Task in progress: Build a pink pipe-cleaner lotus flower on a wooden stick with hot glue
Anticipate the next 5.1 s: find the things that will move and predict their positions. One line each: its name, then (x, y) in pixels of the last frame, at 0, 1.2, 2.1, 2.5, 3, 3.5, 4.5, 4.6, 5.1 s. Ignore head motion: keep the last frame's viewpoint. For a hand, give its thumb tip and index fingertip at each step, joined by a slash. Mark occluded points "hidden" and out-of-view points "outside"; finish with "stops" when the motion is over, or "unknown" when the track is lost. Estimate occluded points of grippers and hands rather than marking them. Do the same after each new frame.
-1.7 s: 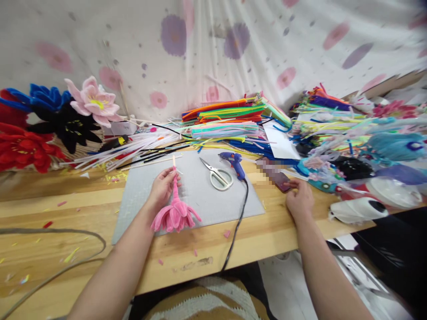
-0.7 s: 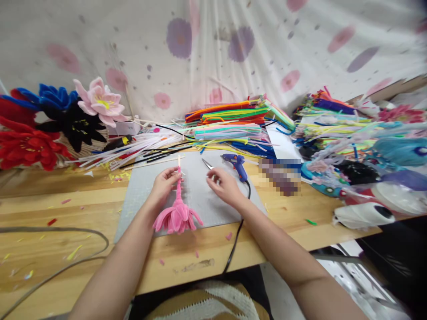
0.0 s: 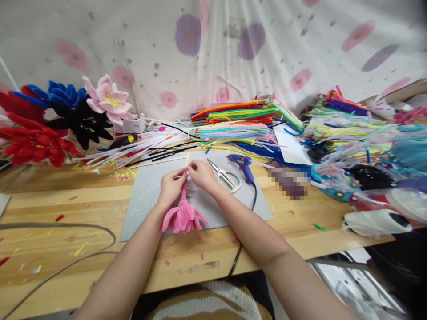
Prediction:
blue hot glue gun: (243, 165) (243, 165) (242, 163) (241, 154) (214, 159) stops
right hand: (189, 167)/(188, 172) (188, 165)/(187, 170) (239, 173)/(243, 169) (234, 163)/(232, 164) (210, 166)/(217, 171) (208, 166)/(216, 170) (211, 166)/(218, 168) stops

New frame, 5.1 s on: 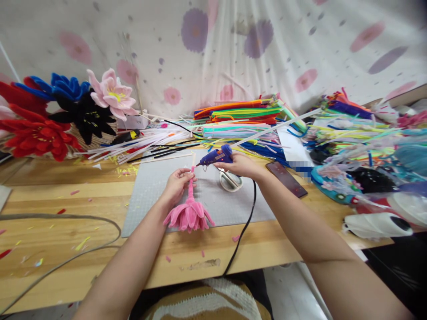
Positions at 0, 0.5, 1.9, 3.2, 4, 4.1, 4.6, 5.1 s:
pink pipe-cleaner lotus flower on a stick: (190, 210) (190, 210) (188, 208) (190, 209) (187, 214) (186, 213) (183, 208) (182, 213)
blue hot glue gun: (220, 156) (245, 151) (250, 164) stops
left hand: (194, 174)/(190, 171) (194, 175)/(193, 171) (200, 172)/(204, 172) (206, 171)/(204, 175) (210, 179)/(203, 180) (211, 178)/(202, 180) (204, 177)/(199, 179) (206, 182)/(198, 184)
right hand: (214, 164)/(219, 165) (238, 157)/(236, 162) (207, 160)/(202, 161) (204, 155)/(199, 156) (205, 157)/(202, 162) (205, 158)/(204, 161) (207, 157)/(200, 163) (204, 163)/(207, 157)

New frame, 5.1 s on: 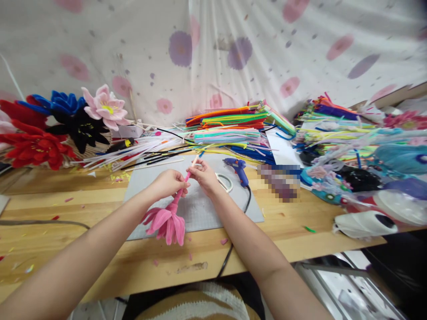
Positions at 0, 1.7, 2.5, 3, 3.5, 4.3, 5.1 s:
pink pipe-cleaner lotus flower on a stick: (169, 217) (179, 160) (145, 157) (138, 174) stops
right hand: (190, 168)/(195, 163) (193, 172)/(190, 176) (190, 187)/(190, 180) (199, 181)/(196, 183) (198, 181)/(195, 181) (199, 169)/(197, 168) (176, 138)/(170, 131)

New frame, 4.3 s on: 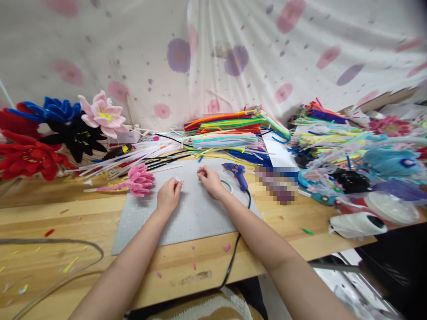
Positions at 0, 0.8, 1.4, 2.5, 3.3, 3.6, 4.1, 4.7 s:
pink pipe-cleaner lotus flower on a stick: (135, 182) (135, 182) (135, 182) (128, 178) (122, 181) stops
left hand: (181, 182)/(179, 188) (170, 171)/(169, 169) (166, 171)/(163, 168) (117, 187)/(115, 180) (104, 193)/(105, 181) (144, 173)/(149, 165) (171, 172)/(169, 166) (166, 145)/(162, 142)
right hand: (198, 175)/(197, 174) (175, 143)/(168, 136) (179, 151)/(175, 151) (182, 183)/(184, 174) (188, 182)/(186, 175) (185, 171)/(182, 166) (177, 160)/(174, 157) (188, 160)/(185, 157)

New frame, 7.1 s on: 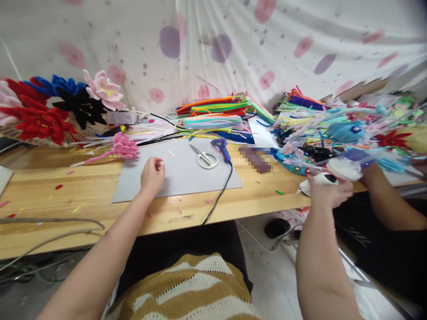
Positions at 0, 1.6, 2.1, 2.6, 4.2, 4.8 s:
white thread spool: hidden (197, 155) (198, 152) (177, 144) (185, 150) (190, 150)
left hand: (163, 166)/(162, 161) (103, 172)/(93, 179) unknown

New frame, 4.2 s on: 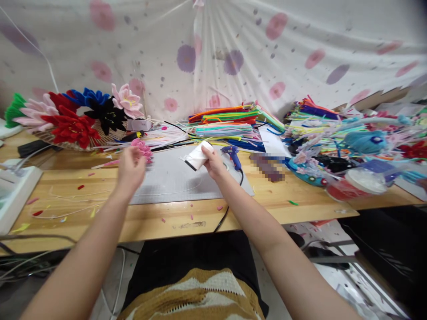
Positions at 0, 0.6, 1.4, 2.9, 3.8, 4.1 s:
white-handled scissors: hidden hidden hidden (215, 161) (194, 172) (197, 169)
right hand: (203, 147)/(204, 146) (205, 148)/(209, 145) (200, 144)/(206, 138) (215, 163)/(217, 166) (188, 167)/(192, 176) (194, 168)/(196, 174)

